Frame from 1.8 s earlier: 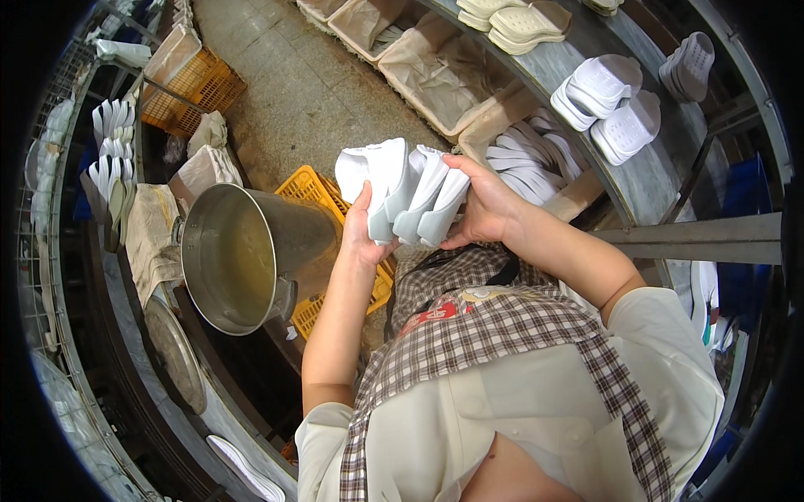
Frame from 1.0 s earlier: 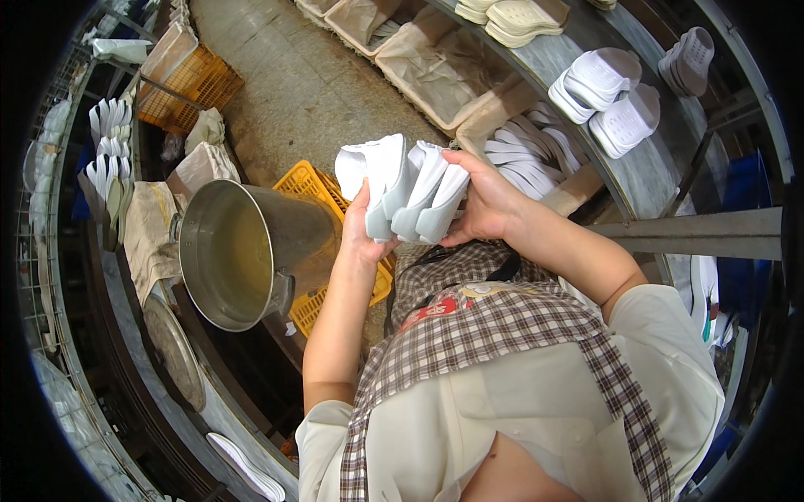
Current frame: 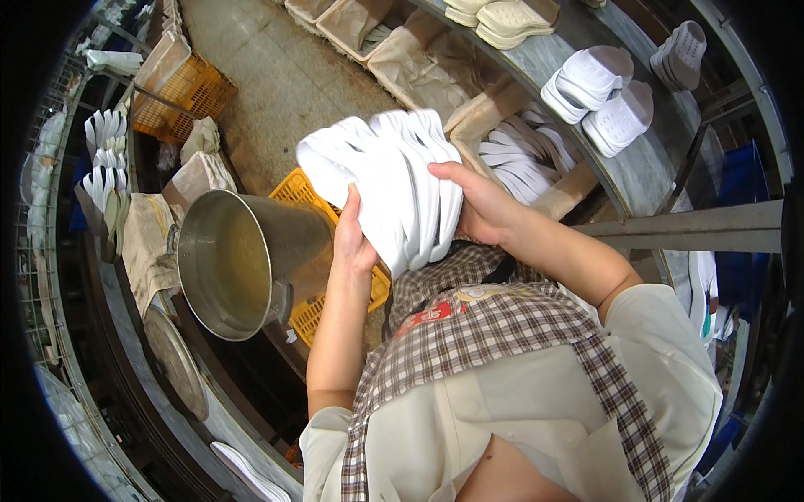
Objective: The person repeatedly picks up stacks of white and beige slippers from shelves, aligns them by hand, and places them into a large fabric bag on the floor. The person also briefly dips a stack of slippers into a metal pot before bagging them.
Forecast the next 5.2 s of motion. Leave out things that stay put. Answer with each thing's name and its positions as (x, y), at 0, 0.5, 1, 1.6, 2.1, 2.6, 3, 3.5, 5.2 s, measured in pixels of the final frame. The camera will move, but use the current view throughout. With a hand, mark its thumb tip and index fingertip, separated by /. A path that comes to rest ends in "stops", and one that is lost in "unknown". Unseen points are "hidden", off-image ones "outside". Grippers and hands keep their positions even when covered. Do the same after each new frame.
stack of white shoe soles: (389, 188) (353, 153) (340, 152) (343, 148) (344, 150) (346, 141) (357, 136) (377, 127) (385, 170)
left hand: (347, 184)/(382, 172) (302, 190)/(343, 154) (318, 198)/(336, 163) (313, 201)/(329, 160) (330, 192)/(333, 152) (352, 203)/(339, 166) (341, 199)/(333, 172) (362, 191)/(346, 160) (308, 161)/(350, 137)
right hand: (430, 163)/(419, 160) (427, 183)/(429, 120) (440, 163)/(426, 122) (444, 150)/(427, 122) (435, 139)/(421, 124) (424, 170)/(420, 119) unknown

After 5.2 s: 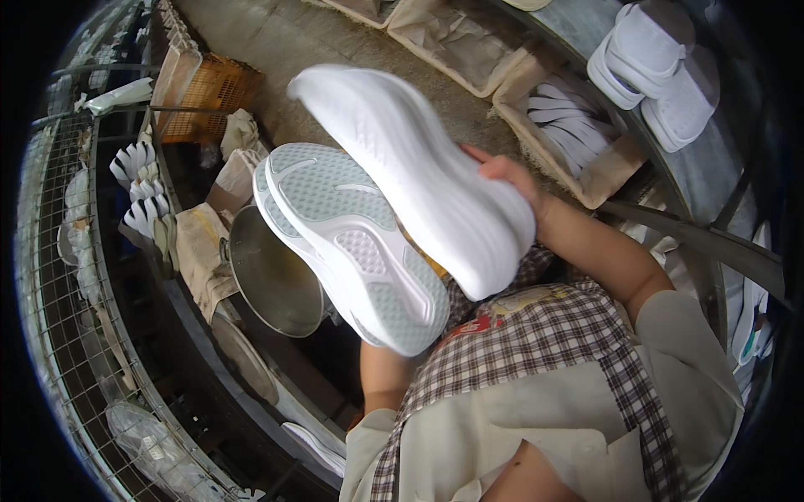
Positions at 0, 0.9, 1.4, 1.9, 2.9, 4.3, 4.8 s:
stack of white shoe soles: (402, 207) (436, 190) (436, 190) (512, 181) (492, 182) (563, 116) (563, 113)
white shoe sole: (649, 44) (649, 44) (649, 44) (649, 44) (472, 154) (532, 120) (529, 120)
left hand: (313, 221)/(355, 176) (340, 212)/(364, 212) (373, 176)/(375, 154) (542, 102)/(533, 32) (433, 308)/(421, 241) (582, 112)/(589, 106) (570, 116)/(571, 106)
right hand: (483, 168)/(435, 152) (513, 167)/(463, 172) (502, 177)/(466, 148) (514, 148)/(490, 149) (485, 141)/(466, 146) (562, 139)/(559, 140) (572, 101)/(582, 98)

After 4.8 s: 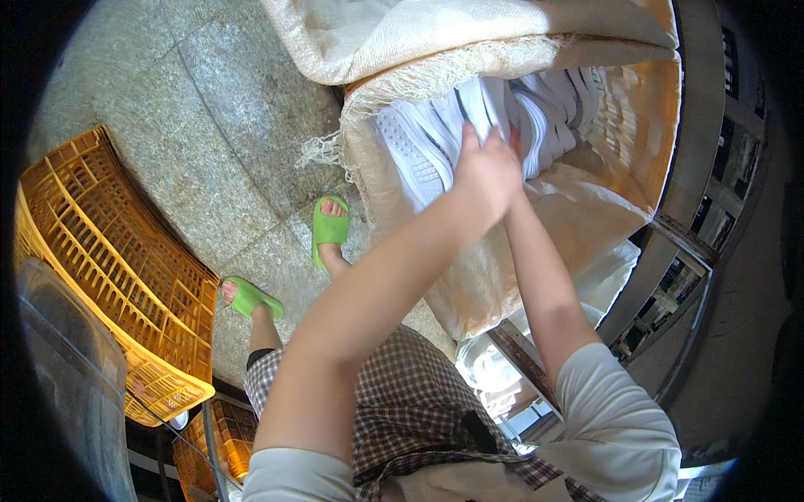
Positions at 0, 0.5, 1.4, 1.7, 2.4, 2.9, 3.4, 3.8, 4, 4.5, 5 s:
stack of white shoe soles: (452, 129) (454, 142) (468, 203) stops
stack of white shoe soles: (775, 316) (775, 316) (775, 316) (775, 316) (743, 232) hidden hidden hidden hidden hidden hidden
left hand: (501, 181)/(507, 158) (399, 311)/(401, 288) outside outside outside unknown
right hand: (495, 131)/(504, 126) (476, 134)/(493, 128) unknown

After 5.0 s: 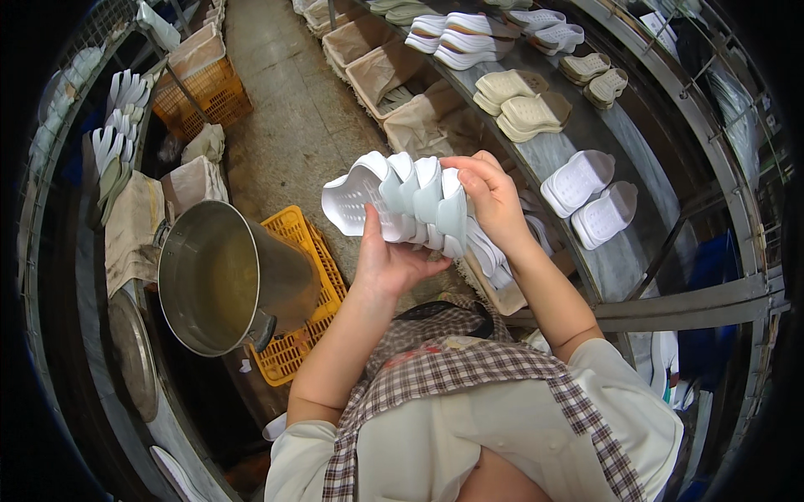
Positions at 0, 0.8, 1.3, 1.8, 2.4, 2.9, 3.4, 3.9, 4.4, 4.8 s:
stack of white shoe soles: (400, 201) (395, 201) (391, 185) (362, 172) (369, 176) (409, 225) (406, 229) (414, 207) (405, 222) (401, 232)
left hand: (365, 201)/(419, 204) (365, 205)/(412, 206) (353, 189)/(393, 171) (338, 181)/(370, 172) (327, 200)/(353, 186) (356, 231)/(380, 221) (349, 234)/(376, 225) (344, 223)/(370, 217) (332, 233)/(367, 210) (340, 221)/(361, 209)
right hand: (460, 172)/(444, 165) (461, 168)/(441, 165) (482, 185)/(473, 164) (434, 213)/(443, 172) (435, 222)/(452, 156) (441, 190)/(436, 138) (469, 206)/(445, 176) (480, 177)/(438, 166) (454, 218)/(427, 214) (453, 221)/(425, 207)

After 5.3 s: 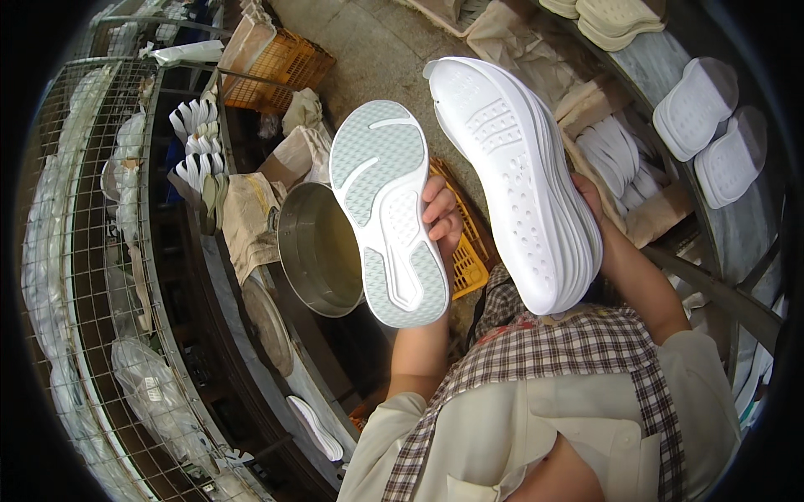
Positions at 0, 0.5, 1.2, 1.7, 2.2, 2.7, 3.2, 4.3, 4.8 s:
stack of white shoe soles: (502, 195) (501, 205) (565, 227) (585, 246) (577, 222) (662, 146) (670, 180) (634, 176) (634, 176)
white shoe sole: (695, 108) (695, 108) (695, 108) (657, 93) (560, 199) (649, 148) (653, 191) (624, 179) hidden
left hand: (390, 193)/(416, 182) (463, 179)/(471, 166) (690, 210)/(728, 170) (610, 229)/(624, 170) (546, 276)/(547, 229) (641, 181)/(629, 149) (652, 215)/(652, 199) (570, 233)/(566, 224) (501, 253)/(496, 235)
right hand: (560, 175)/(530, 176) (563, 182)/(540, 166) (601, 192)/(575, 189) (617, 190)/(589, 188) (589, 173)/(569, 179) (677, 132)/(678, 139) (675, 152)/(683, 150) (633, 139)/(640, 138) (525, 179)/(519, 144)

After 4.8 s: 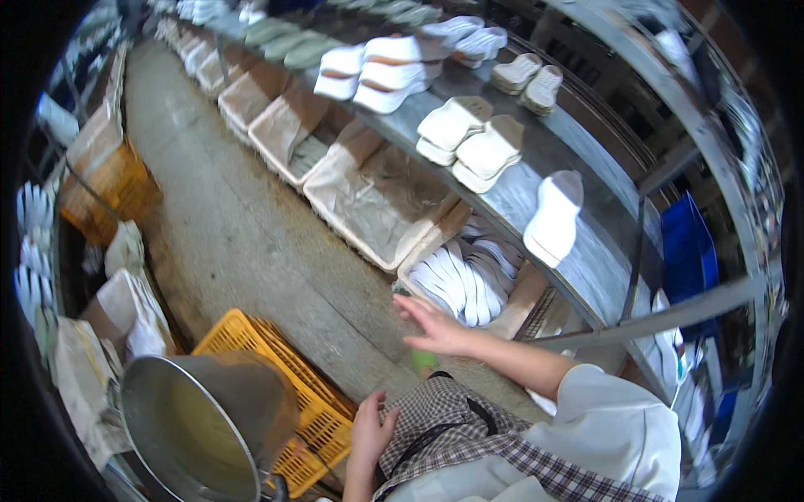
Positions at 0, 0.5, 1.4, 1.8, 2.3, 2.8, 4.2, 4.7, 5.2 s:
stack of beige shoe soles: (541, 89) (541, 89) (551, 81) (331, 120) (240, 140) (265, 143) (271, 167) (291, 174) (283, 172)
left hand: (394, 412)/(378, 396) (377, 400)/(362, 378) (353, 265)/(343, 244) (295, 134)/(292, 129) (215, 142)/(254, 120) (235, 142)/(276, 128) (233, 155)/(262, 151) (258, 146)/(274, 151) (260, 147)/(283, 137)
right hand: (405, 334)/(393, 300) (534, 137)/(540, 130) (566, 109)/(555, 104) (400, 175)/(400, 128) (304, 247)/(274, 165) (301, 175)/(310, 130) (301, 145)/(300, 135) (300, 147)/(301, 143) (493, 99)/(513, 94)

